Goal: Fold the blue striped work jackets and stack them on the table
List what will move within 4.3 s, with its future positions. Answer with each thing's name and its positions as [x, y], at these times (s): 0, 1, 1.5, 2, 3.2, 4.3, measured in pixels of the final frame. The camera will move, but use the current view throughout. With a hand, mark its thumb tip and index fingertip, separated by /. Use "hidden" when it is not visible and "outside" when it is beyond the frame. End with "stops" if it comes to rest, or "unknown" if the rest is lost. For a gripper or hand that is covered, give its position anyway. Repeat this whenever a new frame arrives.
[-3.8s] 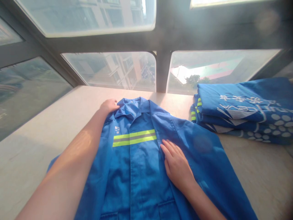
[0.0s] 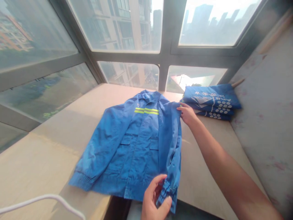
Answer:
blue work jacket with yellow stripes: [137, 144] [133, 140] [149, 144] [153, 143] [161, 138] [161, 137]
left hand: [167, 199]/[163, 178] [151, 171]/[156, 157] [166, 174]/[167, 157] unknown

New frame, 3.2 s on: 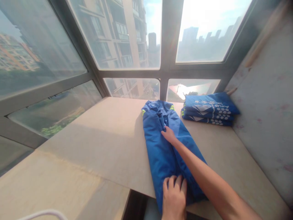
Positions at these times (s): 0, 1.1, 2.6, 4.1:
blue work jacket with yellow stripes: [168, 147] [169, 146] [172, 155] [173, 161]
left hand: [182, 192]/[186, 178] [175, 192]/[181, 179] [174, 151]/[177, 145] [172, 156]/[175, 145]
right hand: [162, 131]/[162, 126] [152, 127]/[151, 122] [180, 206]/[170, 187] outside/[174, 219]

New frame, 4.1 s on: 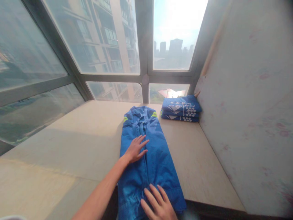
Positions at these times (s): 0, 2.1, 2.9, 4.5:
blue work jacket with yellow stripes: [146, 154] [141, 137] [141, 136] [145, 142]
left hand: [146, 150]/[150, 141] [119, 138]/[124, 138] [126, 150]/[124, 148] [127, 135]/[129, 135]
right hand: [147, 208]/[142, 202] [159, 117]/[158, 118] [158, 137]/[162, 129] [162, 126]/[162, 126]

